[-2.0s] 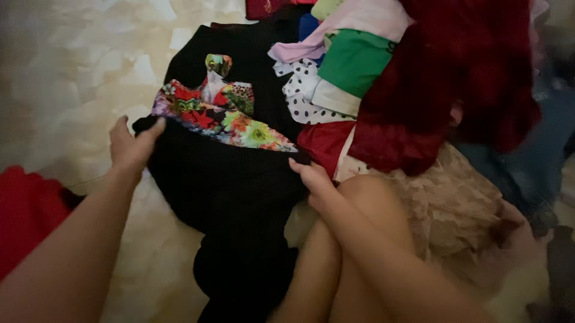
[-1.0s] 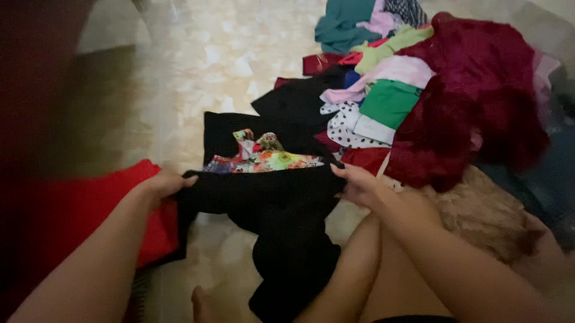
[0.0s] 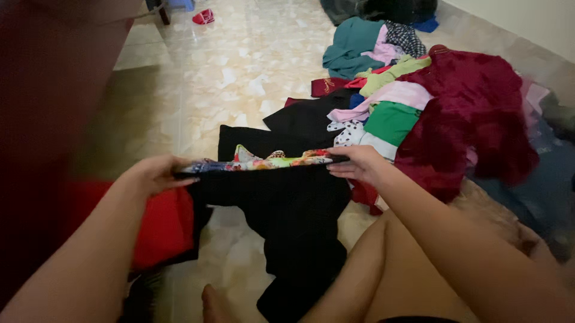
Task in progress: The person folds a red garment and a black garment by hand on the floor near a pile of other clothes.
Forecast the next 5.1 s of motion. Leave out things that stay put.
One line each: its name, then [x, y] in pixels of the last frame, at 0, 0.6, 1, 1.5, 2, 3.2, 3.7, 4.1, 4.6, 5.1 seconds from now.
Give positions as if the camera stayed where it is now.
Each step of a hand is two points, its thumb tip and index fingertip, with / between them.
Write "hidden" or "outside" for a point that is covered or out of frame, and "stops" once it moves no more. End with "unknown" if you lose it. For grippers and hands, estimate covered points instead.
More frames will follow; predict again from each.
black dress with floral top: [283, 197] [282, 215] [247, 71] [262, 164] [261, 163] [274, 55] [285, 161] [275, 60] [300, 155] [286, 159]
left hand: [193, 169]/[188, 170] [221, 215]/[216, 223] [165, 45]/[157, 38] [229, 196]/[224, 195] [234, 208]/[224, 215] [202, 90]/[200, 85] [227, 177]/[224, 184] [206, 54]/[203, 65] [237, 165]/[232, 173] [220, 163]/[225, 171]
right hand: [327, 155]/[335, 157] [331, 190]/[334, 204] [319, 40]/[318, 32] [338, 173]/[339, 170] [332, 175]/[338, 177] [365, 62]/[362, 56] [361, 157]/[358, 163] [382, 20]/[372, 31] [381, 140]/[375, 147] [356, 119]/[351, 128]

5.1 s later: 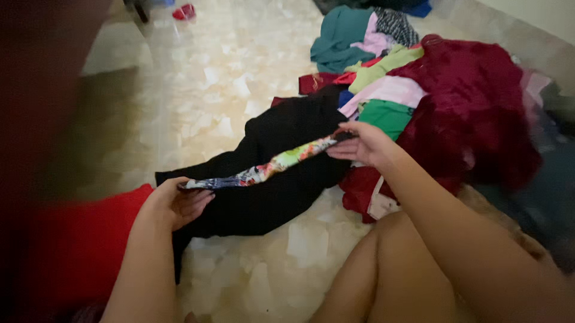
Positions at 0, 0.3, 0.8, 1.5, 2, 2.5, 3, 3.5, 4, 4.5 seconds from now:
black dress with floral top: [265, 175] [254, 165] [240, 159] [260, 143] [248, 159] [206, 162] [228, 165] [229, 165] [222, 178] [234, 187]
left hand: [194, 183]/[200, 192] [183, 161]/[195, 164] [192, 205]/[190, 222] [245, 151]/[232, 144] [223, 173]/[204, 182] [226, 155]/[213, 144] [212, 187]/[196, 207] [210, 201]/[202, 209] [219, 205]/[189, 215] [216, 215]/[209, 230]
right hand: [339, 128]/[336, 136] [299, 98]/[300, 107] [282, 162]/[276, 147] [274, 125]/[285, 136] [275, 166]/[288, 147] [233, 148]/[225, 158] [251, 154]/[267, 146] [270, 175]/[280, 169] [254, 164]/[264, 159] [262, 190]/[281, 192]

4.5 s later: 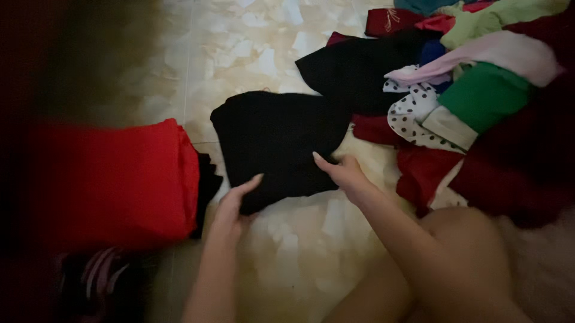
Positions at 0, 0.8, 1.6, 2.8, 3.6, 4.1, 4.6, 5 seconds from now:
black dress with floral top: [280, 148] [285, 200] [285, 198] [280, 202] [286, 196] stops
left hand: [258, 184]/[242, 194] [254, 199]/[224, 200] [250, 211]/[223, 217] [254, 208]/[227, 202] [268, 175]/[232, 169] [255, 168]/[234, 176] [246, 178]/[230, 184] [244, 179]/[228, 187]
right hand: [314, 159]/[332, 163] [342, 181]/[347, 178] [320, 198]/[337, 190] [294, 210]/[307, 183] stops

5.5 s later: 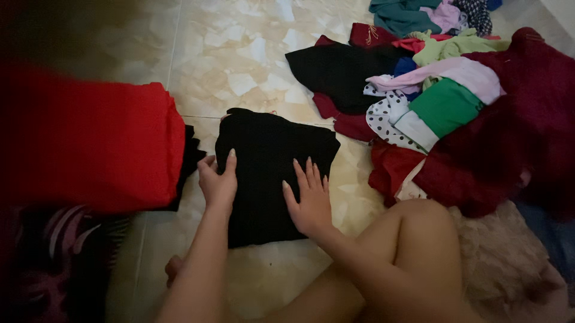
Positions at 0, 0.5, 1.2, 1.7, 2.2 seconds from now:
black dress with floral top: [274, 178] [274, 178] [281, 183] [282, 183] [288, 190]
left hand: [234, 155]/[213, 164] [230, 160]/[213, 167] [246, 192]/[222, 182] [232, 192]/[226, 188] [188, 145]/[183, 143]
right hand: [284, 187]/[295, 165] [284, 187]/[295, 165] [256, 190]/[274, 164] [272, 196]/[289, 169] [243, 168]/[255, 136]

